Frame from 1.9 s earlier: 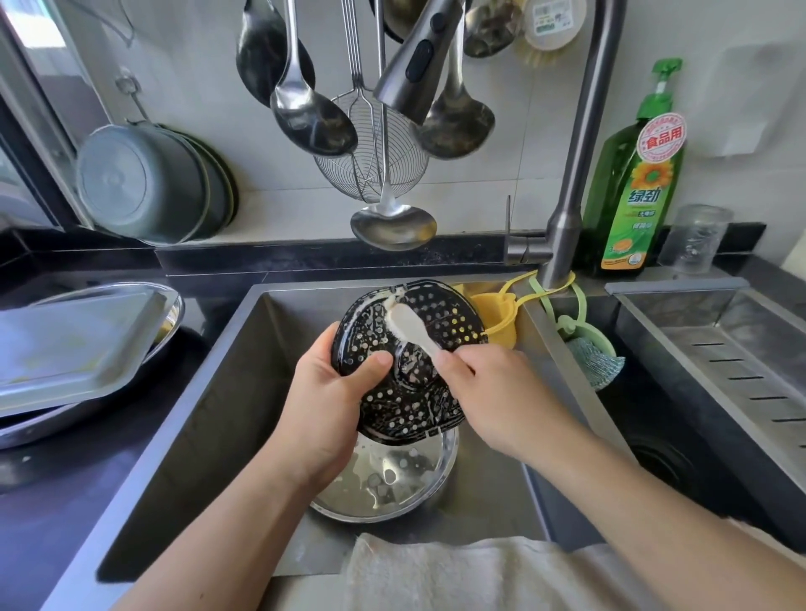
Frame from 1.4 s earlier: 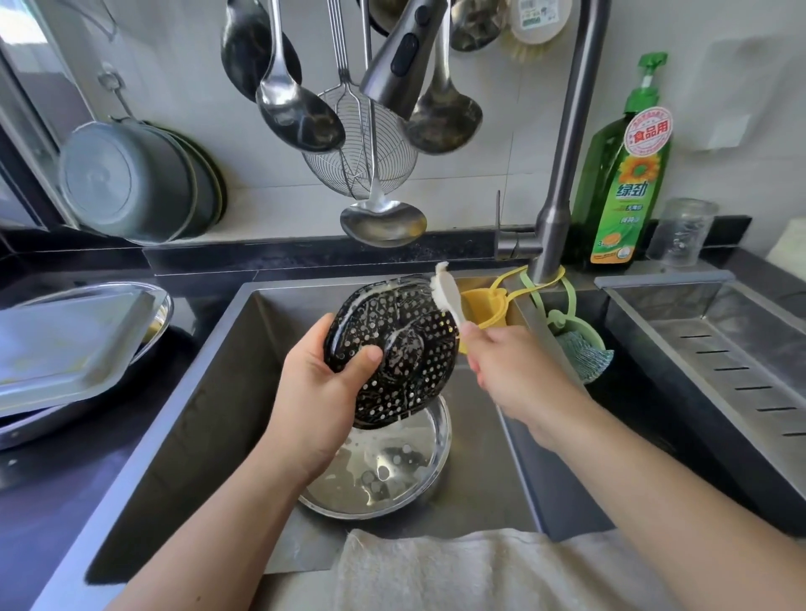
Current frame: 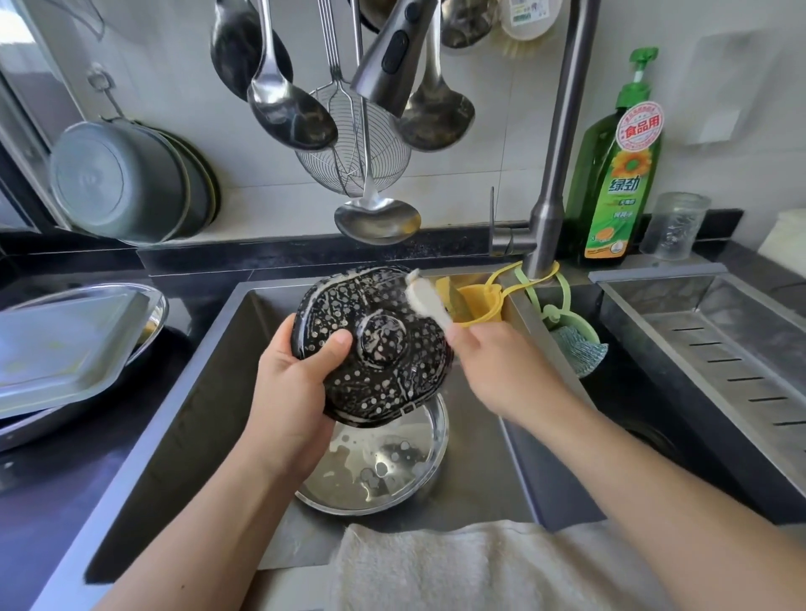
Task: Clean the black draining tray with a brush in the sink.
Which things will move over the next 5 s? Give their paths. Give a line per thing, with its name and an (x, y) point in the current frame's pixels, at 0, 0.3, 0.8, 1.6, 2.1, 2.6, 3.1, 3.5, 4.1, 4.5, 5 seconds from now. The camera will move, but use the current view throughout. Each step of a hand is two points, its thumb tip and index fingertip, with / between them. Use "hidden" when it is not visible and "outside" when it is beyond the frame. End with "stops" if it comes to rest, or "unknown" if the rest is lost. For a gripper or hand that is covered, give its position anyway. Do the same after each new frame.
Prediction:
round black perforated draining tray: (374, 345) (365, 338) (372, 342) (347, 329) (408, 338) (411, 368) (401, 349) (397, 352) (364, 325) stops
white dish brush: (438, 314) (443, 314) (430, 325) (400, 359) (375, 372) (420, 323) (457, 300) (463, 305) (456, 305) (444, 308) (413, 340)
left hand: (350, 341)/(345, 309) (338, 335)/(329, 304) (352, 340)/(347, 309) (324, 330)/(312, 300) (390, 397)/(395, 338) (378, 379)/(393, 355) (360, 358)/(371, 333) (359, 352)/(370, 333) (317, 339)/(319, 310) (308, 335)/(310, 312) (318, 340)/(317, 317)
right hand: (450, 319)/(466, 369) (452, 319)/(469, 368) (444, 327)/(463, 376) (416, 360)/(449, 403) (385, 371)/(424, 413) (429, 326)/(456, 371) (470, 310)/(484, 358) (473, 312)/(491, 356) (470, 312)/(486, 362) (458, 313)/(480, 361) (429, 339)/(459, 383)

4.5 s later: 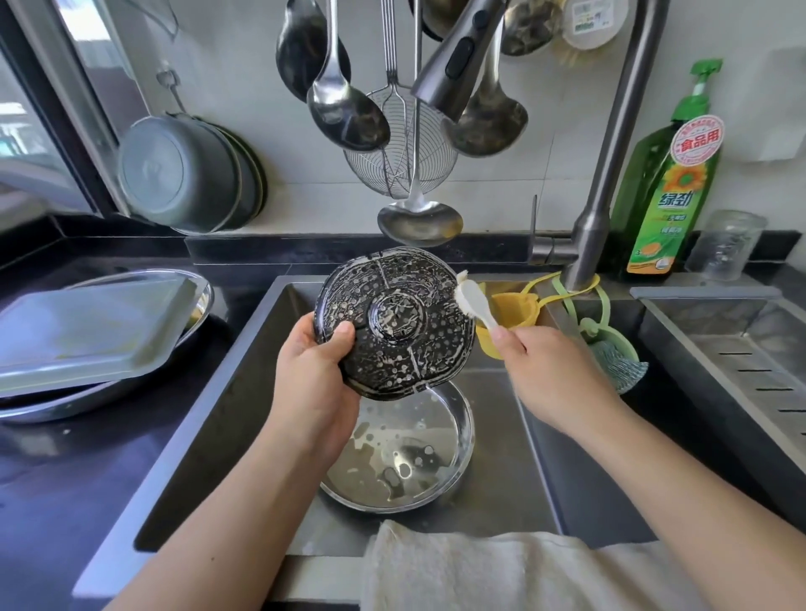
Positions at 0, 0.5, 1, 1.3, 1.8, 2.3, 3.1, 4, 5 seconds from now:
round black perforated draining tray: (394, 321) (399, 324) (394, 317) (395, 318) (393, 316) (401, 310) (472, 324) (372, 438) (368, 470)
white dish brush: (485, 314) (451, 343) (458, 348) (447, 360) (445, 361) (417, 374) (419, 365) (430, 426) (357, 336)
left hand: (350, 331)/(352, 308) (358, 336)/(359, 314) (358, 333)/(359, 312) (357, 333)/(360, 312) (356, 327)/(372, 304) (334, 314)/(384, 301) (371, 315)/(431, 322) (333, 421)/(336, 412) (247, 393)/(277, 394)
right hand: (499, 320)/(519, 370) (467, 344)/(495, 390) (464, 352)/(491, 401) (464, 358)/(493, 403) (452, 361)/(481, 407) (432, 378)/(469, 421) (430, 366)/(466, 412) (441, 424)/(479, 458) (384, 353)/(395, 363)

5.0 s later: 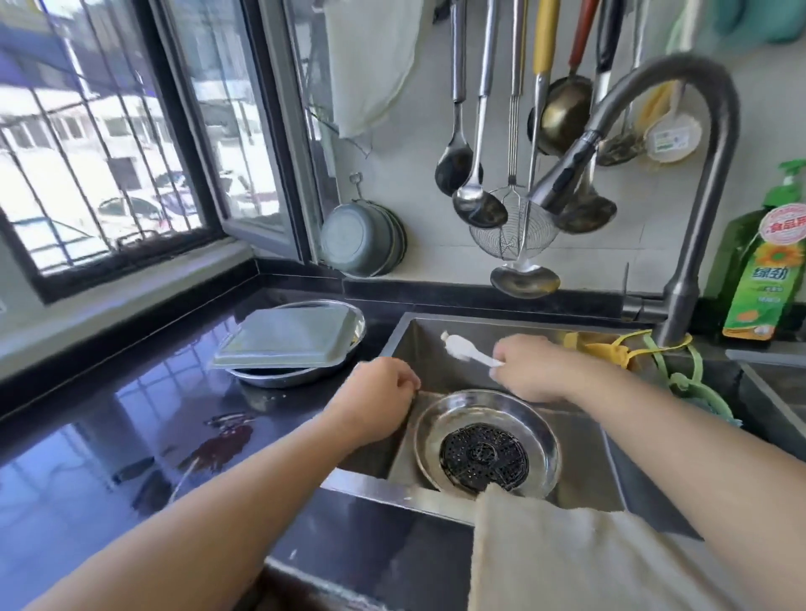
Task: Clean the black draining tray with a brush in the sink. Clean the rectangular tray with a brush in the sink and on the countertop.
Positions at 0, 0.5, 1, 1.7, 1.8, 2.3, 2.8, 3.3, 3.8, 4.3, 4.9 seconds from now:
white dish brush: (475, 354) (383, 334) (440, 345) (621, 310) (622, 297) (601, 280) (602, 282) (605, 278) (601, 307) (499, 373) (489, 358)
grey rectangular tray: (290, 338) (290, 338) (285, 331) (474, 382) (498, 394) (509, 417) (531, 419) (537, 423) (529, 417) (533, 419) (536, 426)
metal faucet lever handle: (626, 299) (626, 299) (626, 299) (626, 299) (626, 299) (617, 284) (617, 286) (618, 284) (613, 297) stops
left hand: (403, 380)/(418, 386) (255, 359)/(252, 354) (285, 339)/(285, 333) (448, 377)/(447, 372) (473, 392)/(474, 389) (481, 407)/(481, 395) (485, 416)/(493, 410) (481, 416)/(495, 411) (480, 413)/(492, 408) (482, 405)/(490, 387) (488, 402)/(494, 381)
right hand: (494, 367)/(500, 377) (398, 349)/(403, 366) (459, 364)/(467, 381) (636, 339)/(637, 345) (635, 320)/(641, 329) (631, 306)/(633, 306) (628, 307)/(633, 308) (629, 304)/(637, 301) (611, 316)/(610, 335) (516, 371)/(498, 362) (511, 359)/(492, 350)

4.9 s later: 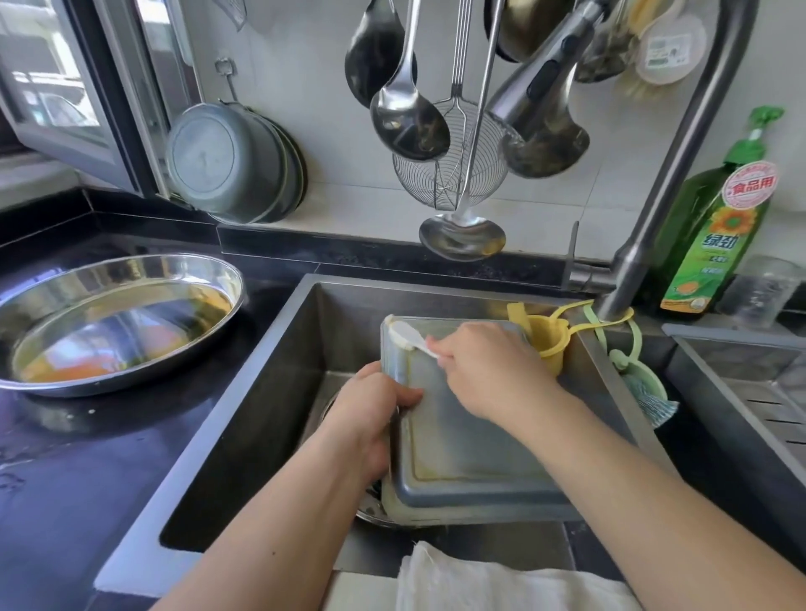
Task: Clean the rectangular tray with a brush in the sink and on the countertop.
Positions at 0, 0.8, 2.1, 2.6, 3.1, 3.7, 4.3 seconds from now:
white dish brush: (419, 343) (414, 344) (450, 309) (465, 300) (451, 282) (450, 290) (500, 290)
grey rectangular tray: (472, 422) (467, 418) (442, 378) (454, 379) (459, 381) (430, 396) (444, 379)
left hand: (417, 403)/(426, 373) (416, 398)/(424, 364) (397, 360)/(401, 319) (407, 362)/(411, 321) (413, 368)/(423, 327) (411, 376)/(418, 336) (422, 390)/(427, 368)
right hand: (449, 345)/(423, 331) (440, 352)/(414, 331) (477, 319)/(457, 305) (486, 314)/(464, 295) (475, 296)/(450, 275) (475, 304)/(452, 279) (522, 306)/(506, 288)

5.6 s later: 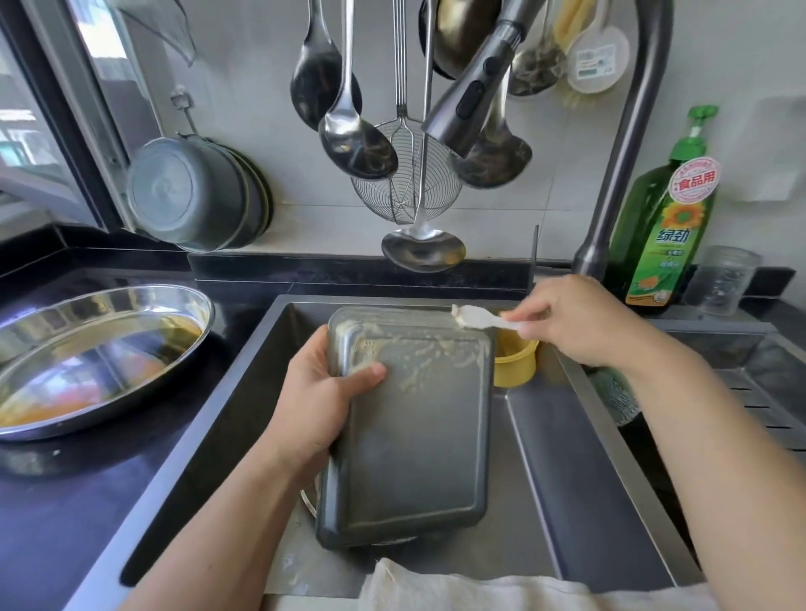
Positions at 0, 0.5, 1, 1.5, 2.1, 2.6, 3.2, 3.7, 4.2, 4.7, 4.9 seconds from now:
white dish brush: (492, 321) (489, 309) (475, 310) (478, 289) (484, 341) (495, 362) (486, 338) (488, 329) (444, 348) (474, 341) (464, 373)
grey rectangular tray: (409, 423) (417, 424) (405, 421) (407, 402) (400, 395) (398, 390) (395, 388) (416, 403) (412, 407) (443, 415) (410, 398)
left hand: (383, 370)/(373, 339) (379, 365)/(373, 335) (370, 363)/(362, 331) (358, 350)/(346, 318) (339, 352)/(328, 328) (350, 349)/(337, 318) (340, 345)/(327, 325) (367, 344)/(362, 325) (370, 344)/(367, 323) (354, 331)/(389, 332) (325, 340)/(360, 334)
right hand: (516, 327)/(498, 310) (507, 321)/(491, 304) (500, 312)/(483, 299) (498, 301)/(486, 284) (505, 360)/(490, 362) (513, 383)/(503, 372) (502, 359)/(490, 315) (507, 356)/(496, 307) (468, 370)/(452, 324) (498, 363)/(472, 322) (478, 388)/(471, 388)

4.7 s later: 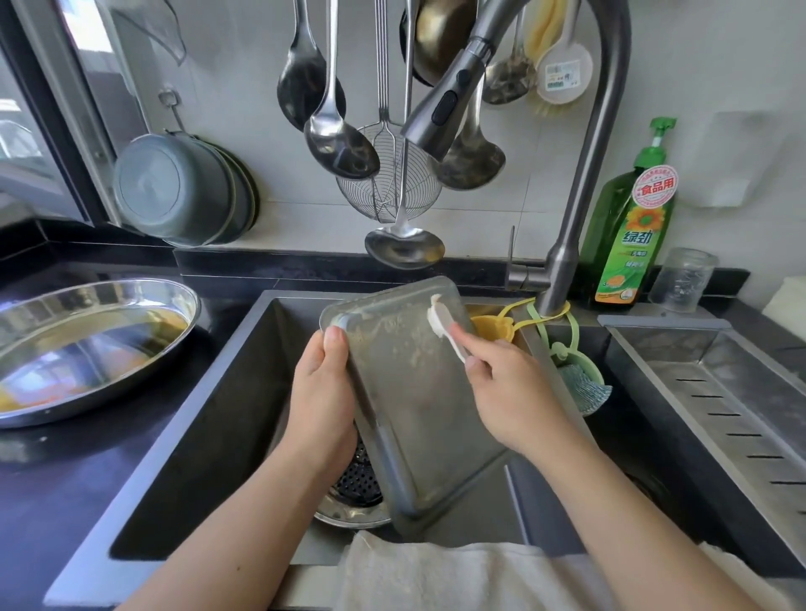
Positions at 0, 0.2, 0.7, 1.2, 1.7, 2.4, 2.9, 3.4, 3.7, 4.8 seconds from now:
white dish brush: (450, 333) (440, 363) (438, 367) (404, 362) (412, 348) (463, 331) (474, 339) (458, 332) (423, 368) (447, 355)
grey rectangular tray: (419, 401) (389, 386) (392, 382) (395, 379) (410, 395) (389, 383) (388, 370) (385, 378) (385, 380) (375, 379)
left hand: (336, 322)/(369, 323) (308, 331)/(342, 325) (306, 336)/(335, 327) (322, 329)/(344, 332) (349, 330)/(365, 338) (331, 312)/(345, 345) (352, 320)/(349, 359) (338, 316)/(340, 356) (317, 312)/(329, 336) (280, 329)/(302, 317)
right hand: (471, 353)/(448, 315) (453, 376)/(447, 377) (449, 388)/(430, 386) (429, 376)/(439, 416) (435, 359)/(444, 400) (480, 349)/(481, 382) (490, 356)/(495, 387) (475, 355)/(476, 385) (442, 375)/(453, 414) (470, 366)/(473, 403)

